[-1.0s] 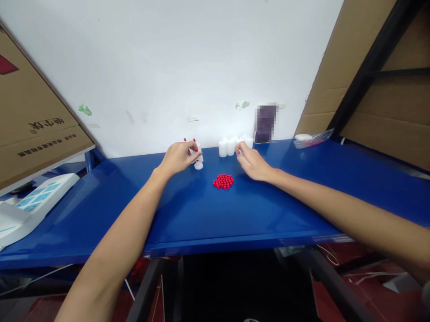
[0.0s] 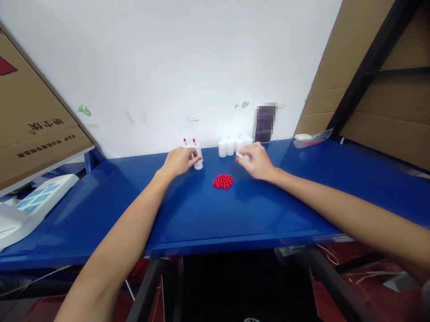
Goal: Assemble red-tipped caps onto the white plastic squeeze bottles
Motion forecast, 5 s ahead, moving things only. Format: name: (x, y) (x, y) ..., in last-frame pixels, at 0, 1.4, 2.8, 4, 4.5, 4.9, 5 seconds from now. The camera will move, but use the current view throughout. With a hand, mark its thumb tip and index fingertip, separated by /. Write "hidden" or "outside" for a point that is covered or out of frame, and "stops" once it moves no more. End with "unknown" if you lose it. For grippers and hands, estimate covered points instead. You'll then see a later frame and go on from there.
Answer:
left hand: (200, 158)/(195, 159) (221, 172)/(210, 179) (224, 174)/(212, 179) (213, 170)/(219, 173) (214, 171)/(219, 174) (220, 173)/(219, 177) (219, 173)/(217, 178)
right hand: (239, 158)/(240, 164) (235, 163)/(242, 168) (234, 164)/(238, 170) stops

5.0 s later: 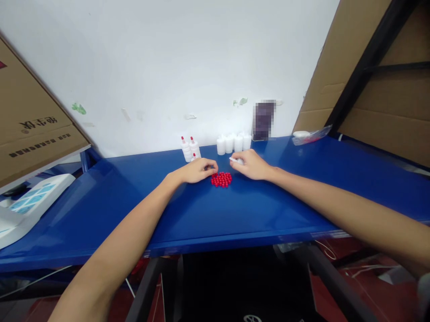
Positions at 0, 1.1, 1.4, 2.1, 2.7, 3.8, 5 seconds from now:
white plastic squeeze bottle: (238, 162) (238, 162) (238, 161) (235, 162) (234, 161) (236, 163) (240, 172)
left hand: (218, 171)/(216, 176) (220, 171)/(208, 178) (220, 171)/(208, 180) (217, 171)/(207, 179) (219, 171)/(208, 178) (224, 161)/(215, 168) (234, 168)/(223, 172)
right hand: (232, 163)/(235, 169) (232, 163)/(235, 168) (232, 163)/(236, 168) (230, 166)/(225, 162) (230, 164)/(224, 161) (231, 155)/(233, 165) (228, 162)/(235, 174)

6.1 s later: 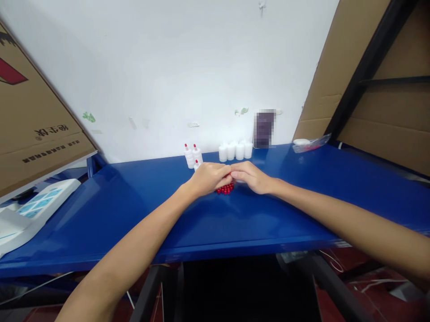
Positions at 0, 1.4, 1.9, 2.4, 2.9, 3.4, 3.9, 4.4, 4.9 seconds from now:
white plastic squeeze bottle: (239, 179) (241, 177) (238, 173) (200, 158) (198, 165) stops
white plastic squeeze bottle: hidden hidden hidden hidden (253, 162) (247, 163) (243, 170) (243, 173) (240, 177)
left hand: (232, 174)/(225, 179) (235, 181)/(231, 182) (233, 177)/(225, 184) (204, 151)/(193, 161) (199, 158)/(188, 164) (199, 153)/(190, 164) (236, 174)/(225, 176) (240, 178)/(237, 171) (236, 178)/(230, 176)
right hand: (230, 173)/(234, 184) (233, 180)/(237, 188) (230, 174)/(231, 179) (233, 154)/(240, 166) (245, 148)/(249, 161) (240, 153)/(240, 165) (238, 161)/(234, 162) (235, 172)/(230, 165) (231, 178)/(221, 162)

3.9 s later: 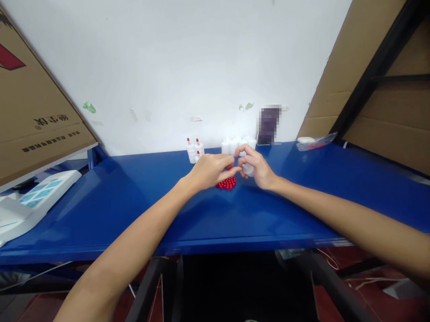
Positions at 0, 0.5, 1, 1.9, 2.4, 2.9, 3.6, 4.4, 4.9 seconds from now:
white plastic squeeze bottle: (247, 166) (246, 169) (243, 173) (243, 175) (243, 176) (244, 173) (242, 162) (240, 161) (239, 162)
left hand: (239, 170)/(227, 172) (243, 174)/(239, 167) (239, 175)/(233, 172) (235, 175)/(232, 174) (239, 173)/(235, 178) (233, 163)/(227, 169) (198, 142)/(190, 151) (199, 149)/(191, 156) (200, 148)/(191, 155)
right hand: (242, 157)/(237, 158) (238, 168)/(233, 161) (234, 174)/(224, 157) (235, 174)/(228, 169) (231, 169)/(230, 165) (233, 159)/(233, 162) (237, 164)/(231, 166) (233, 161)/(222, 157) (231, 163)/(222, 161)

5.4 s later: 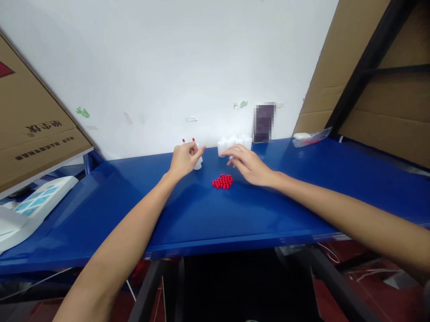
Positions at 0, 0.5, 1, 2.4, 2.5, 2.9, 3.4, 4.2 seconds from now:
white plastic squeeze bottle: (236, 160) (231, 159) (232, 163) (226, 155) (211, 148) (181, 143) (189, 153) (188, 159)
left hand: (205, 147)/(195, 158) (231, 161)/(224, 164) (228, 163)/(223, 165) (221, 156)/(222, 154) (210, 146)/(207, 146) (190, 136)/(187, 141) (194, 144)/(193, 146) (188, 145)/(184, 145)
right hand: (232, 159)/(220, 158) (229, 161)/(222, 160) (227, 165)/(226, 167) (229, 158)/(222, 153) (231, 155)/(225, 152) (233, 164)/(243, 168) (236, 167)/(239, 170) (240, 123)/(241, 126)

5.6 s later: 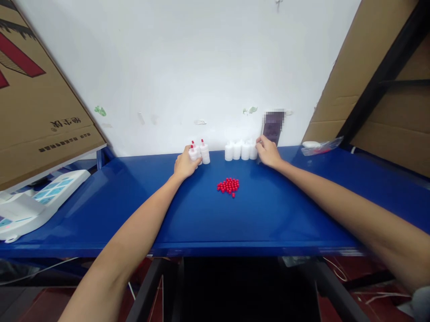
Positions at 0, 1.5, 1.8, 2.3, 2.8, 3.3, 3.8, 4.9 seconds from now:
white plastic squeeze bottle: (259, 152) (230, 160) (227, 164) stops
left hand: (200, 159)/(194, 148) (232, 171)/(234, 173) (222, 177)/(221, 181) (222, 184)/(216, 184) (220, 185)/(214, 188) (222, 188)/(213, 187) stops
right hand: (257, 146)/(255, 146) (224, 159)/(229, 158) (224, 158)/(230, 158) (225, 158)/(230, 158) (226, 158)/(230, 158) (228, 158)/(229, 159) stops

